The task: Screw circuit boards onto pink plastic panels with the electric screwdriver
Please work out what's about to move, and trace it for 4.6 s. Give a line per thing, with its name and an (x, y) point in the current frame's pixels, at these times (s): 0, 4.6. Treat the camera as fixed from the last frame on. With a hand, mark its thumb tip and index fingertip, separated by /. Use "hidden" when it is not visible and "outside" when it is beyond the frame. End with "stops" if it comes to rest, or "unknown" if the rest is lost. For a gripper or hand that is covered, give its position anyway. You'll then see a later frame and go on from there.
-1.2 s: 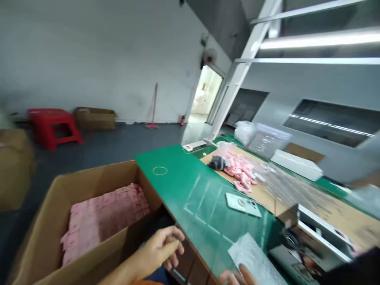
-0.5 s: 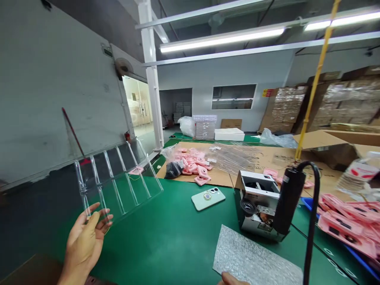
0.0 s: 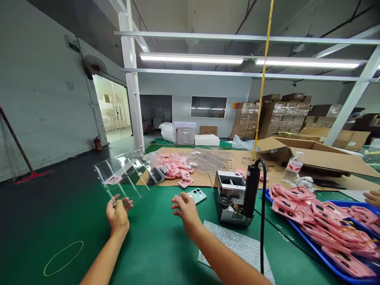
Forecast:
clear plastic tray: (129, 172) (215, 161)
left hand: (124, 196)/(119, 194) (146, 195)/(147, 201)
right hand: (172, 191)/(178, 197) (177, 165)/(180, 165)

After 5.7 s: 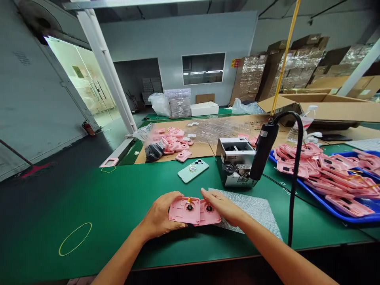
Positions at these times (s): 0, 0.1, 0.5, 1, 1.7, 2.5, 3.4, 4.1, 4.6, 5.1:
black electric screwdriver: (263, 151) (263, 151) (263, 151) (263, 151) (269, 158) (272, 153) (262, 161) (264, 162) (261, 160) (261, 158)
pink plastic panel: (184, 211) (173, 211) (163, 215) stops
pink plastic panel: (208, 212) (215, 213) (232, 214) (232, 203) (230, 206) stops
small black circuit board with orange ribbon: (209, 208) (217, 209) (237, 211) (234, 201) (230, 203) stops
small black circuit board with orange ribbon: (189, 207) (178, 208) (169, 212) stops
left hand: (186, 227)/(182, 198) (175, 222)/(170, 200) (216, 229)/(213, 207) (237, 218)/(233, 200) (238, 222)/(229, 197) (235, 220)/(231, 201) (239, 224)/(232, 203) (238, 224)/(231, 203) (240, 224)/(232, 201) (229, 205)/(228, 209)

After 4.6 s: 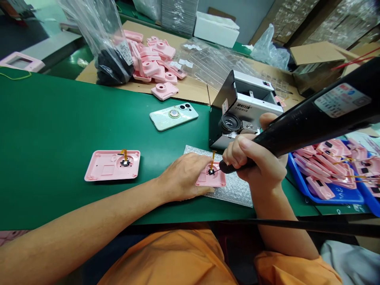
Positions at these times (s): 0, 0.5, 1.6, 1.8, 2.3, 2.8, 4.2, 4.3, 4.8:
black electric screwdriver: (312, 119) (331, 112) (309, 115) (316, 114) outside outside (297, 107) (271, 116) (248, 120)
pink plastic panel: (113, 165) (113, 165) (113, 165) (113, 165) (113, 165) (113, 165) (183, 177) stops
small black circuit board with orange ribbon: (211, 172) (213, 171) hidden hidden (217, 171) (273, 180) hidden hidden hidden
small black circuit board with orange ribbon: (126, 162) (126, 162) (126, 162) (126, 162) (126, 162) hidden (184, 172) stops
left hand: (215, 192)/(214, 166) (209, 170)/(205, 173) (210, 171)/(208, 170) (209, 170)/(208, 170) (207, 168)/(209, 168) (270, 60)/(276, 55) (187, 191)/(187, 166) stops
right hand: (237, 139)/(255, 126) (245, 133)/(249, 145) (224, 139)/(241, 162) (234, 138)/(243, 160) (313, 134)/(286, 140) (329, 132)/(308, 115) (209, 133)/(216, 123) (192, 139)/(207, 118) (180, 146)/(195, 120)

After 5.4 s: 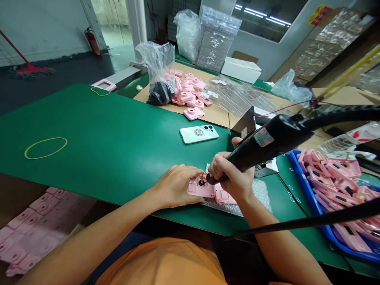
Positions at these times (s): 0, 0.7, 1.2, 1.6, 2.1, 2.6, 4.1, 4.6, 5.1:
black electric screwdriver: (259, 148) (249, 140) (303, 137) (286, 136) (253, 139) (251, 139) (285, 139) (365, 148) (321, 152)
pink plastic panel: (201, 187) (201, 187) (200, 188) (200, 187) (200, 188) (201, 188) (204, 191) (209, 188) (209, 188)
small black circuit board with orange ribbon: (202, 182) (201, 182) (202, 182) (202, 182) (201, 183) (201, 183) (204, 181) (212, 182) (212, 182)
left hand: (203, 200)/(206, 178) (204, 201)/(205, 180) (201, 183)/(203, 183) (198, 182)/(197, 184) (195, 185)/(193, 189) (193, 185)/(193, 189) (202, 188)/(203, 191) (223, 156)/(222, 159) (260, 130)/(268, 121)
right hand: (216, 154)/(221, 140) (205, 152)/(219, 168) (237, 151)/(242, 135) (222, 149)/(230, 148) (204, 150)/(215, 166) (200, 153)/(214, 172) (232, 148)/(233, 176) (323, 148)/(307, 171) (303, 165)/(315, 160)

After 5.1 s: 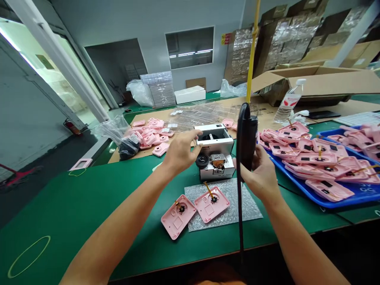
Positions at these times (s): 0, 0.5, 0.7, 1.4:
black electric screwdriver: (247, 141) (243, 132) stops
pink plastic panel: (179, 216) (181, 216) (179, 217) (174, 210)
pink plastic panel: (212, 204) (211, 208) (211, 209) (201, 209)
small black circuit board with orange ribbon: (214, 199) (211, 200) (209, 200) (192, 193)
left hand: (199, 146)/(202, 137) (180, 212)/(184, 210) (176, 211)/(181, 212) (179, 219)/(184, 222)
right hand: (234, 159)/(242, 150) (213, 195)/(211, 201) (212, 197)/(213, 206) (195, 187)/(200, 196)

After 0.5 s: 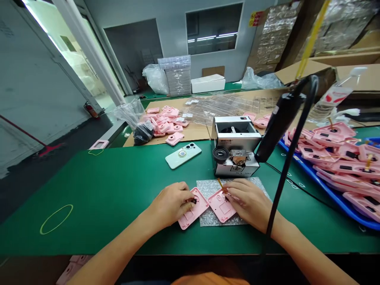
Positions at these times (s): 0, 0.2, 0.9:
pink plastic panel: (193, 208) (191, 209) (187, 201)
small black circuit board with orange ribbon: (227, 197) (225, 197) (209, 188)
left hand: (190, 203)/(194, 202) (187, 202)/(192, 204) (191, 211)/(195, 215)
right hand: (228, 192)/(225, 198) (227, 194)/(226, 204) (212, 182)/(217, 192)

